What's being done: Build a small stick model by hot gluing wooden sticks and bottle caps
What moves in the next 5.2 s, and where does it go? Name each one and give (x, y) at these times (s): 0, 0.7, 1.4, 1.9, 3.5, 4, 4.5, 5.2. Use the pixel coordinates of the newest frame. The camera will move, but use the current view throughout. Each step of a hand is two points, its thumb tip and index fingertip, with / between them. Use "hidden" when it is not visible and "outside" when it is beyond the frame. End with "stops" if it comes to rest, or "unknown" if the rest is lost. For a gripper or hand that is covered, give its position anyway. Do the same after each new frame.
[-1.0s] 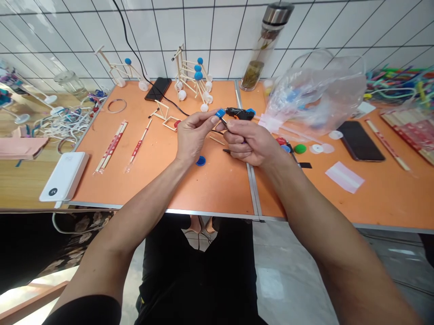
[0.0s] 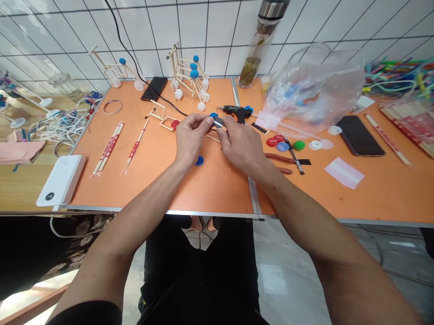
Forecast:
left hand: (216, 113)/(211, 118) (208, 113)/(208, 113) (212, 114)/(210, 113) (220, 117)/(215, 115) (219, 117)/(216, 116) (218, 116)/(219, 113) (219, 118)/(220, 114) (221, 117)/(223, 112)

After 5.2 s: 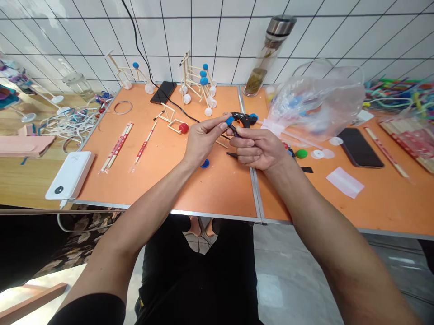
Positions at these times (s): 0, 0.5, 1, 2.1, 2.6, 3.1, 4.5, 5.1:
purple thread snips: (235, 131) (227, 133) hidden (232, 129) (225, 129) hidden hidden (227, 132)
left hand: (231, 123)/(232, 118) (227, 123)/(228, 119) (227, 120)/(227, 117) (229, 121)/(227, 118) (226, 120)/(222, 120) (222, 121)/(220, 124) (227, 122)/(225, 120) (228, 120)/(223, 125)

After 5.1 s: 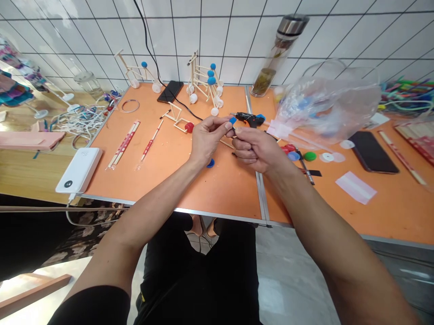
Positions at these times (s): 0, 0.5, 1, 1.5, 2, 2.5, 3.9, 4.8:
blue bottle cap: (233, 120) (230, 123) (212, 114) (214, 114) (205, 108) (207, 108) (194, 100) (193, 101)
purple thread snips: (235, 132) (235, 136) (235, 139) (227, 164) stops
short wooden stick: (227, 144) (227, 144) (227, 144) (227, 144) (221, 142) (230, 128) hidden (219, 149)
short wooden stick: hidden hidden (202, 154) (202, 154) (202, 154) (202, 154) (199, 154) (232, 116)
left hand: (236, 120)/(230, 125) (234, 121)/(228, 125) (211, 109)/(207, 112) (207, 108)/(210, 108) (200, 100)/(202, 104) (201, 101)/(204, 104) (187, 94)/(192, 92) (186, 99)/(190, 92)
right hand: (231, 130)/(230, 138) (229, 133)/(228, 140) (227, 146)/(231, 150) (230, 141)/(230, 143) (230, 140)/(228, 141) (225, 135)/(229, 130) (214, 147)/(209, 150) (234, 124)/(227, 114)

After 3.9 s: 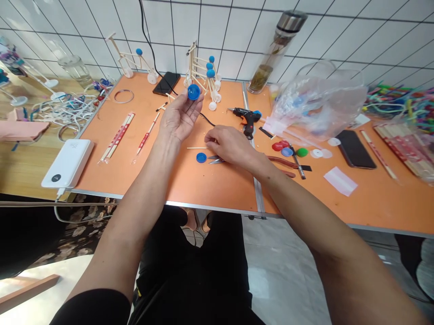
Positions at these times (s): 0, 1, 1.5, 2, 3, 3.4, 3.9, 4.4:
blue bottle cap: (194, 92) (192, 94) (194, 96) (195, 100) (196, 102) (196, 101) stops
short wooden stick: (197, 148) (231, 111) (225, 104) (220, 106) stops
left hand: (186, 86)/(191, 84) (185, 90)/(189, 84) (186, 93)/(190, 86) (189, 95)/(192, 90) stops
right hand: (212, 142)/(208, 144) (232, 119)/(226, 109) (229, 100)/(231, 95) (226, 102)/(226, 99) (221, 112)/(218, 92) (223, 99)/(219, 90) (224, 92)/(220, 89) (231, 94)/(225, 97)

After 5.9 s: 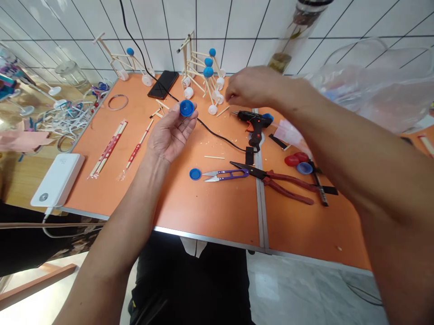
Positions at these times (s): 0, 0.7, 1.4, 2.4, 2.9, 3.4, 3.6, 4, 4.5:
short wooden stick: (215, 157) (215, 157) (215, 157) (215, 157) (210, 156) (223, 143) (222, 133) (216, 136) (218, 146)
short wooden stick: (223, 111) (222, 111) (225, 131) (225, 98) (208, 152) (221, 138) (224, 134) (220, 137) (221, 141)
left hand: (178, 103)/(183, 96) (178, 102)/(184, 94) (179, 101)/(183, 92) (180, 102)/(186, 97) (182, 100)/(189, 99) (205, 121)/(203, 121) (222, 137)/(217, 135) (226, 139)/(217, 137) (224, 146)/(216, 147)

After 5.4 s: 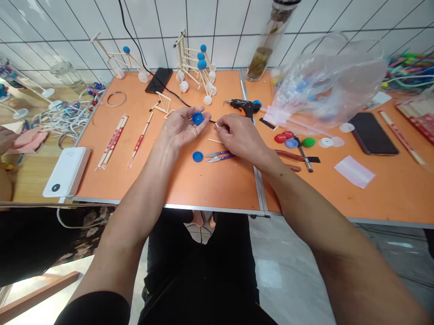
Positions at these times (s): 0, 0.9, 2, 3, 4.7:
blue bottle cap: (197, 118) (212, 113) (218, 112) (221, 110) (222, 109)
short wooden stick: (216, 125) (216, 117) (221, 114) (224, 114) hidden
left hand: (197, 108)/(199, 100) (214, 116)/(215, 105) (219, 116)/(223, 102) (223, 112)/(224, 102) (224, 115)/(226, 104)
right hand: (220, 126)/(216, 133) (215, 120)/(218, 125) (226, 117)/(224, 119) (226, 112)/(225, 120) unknown

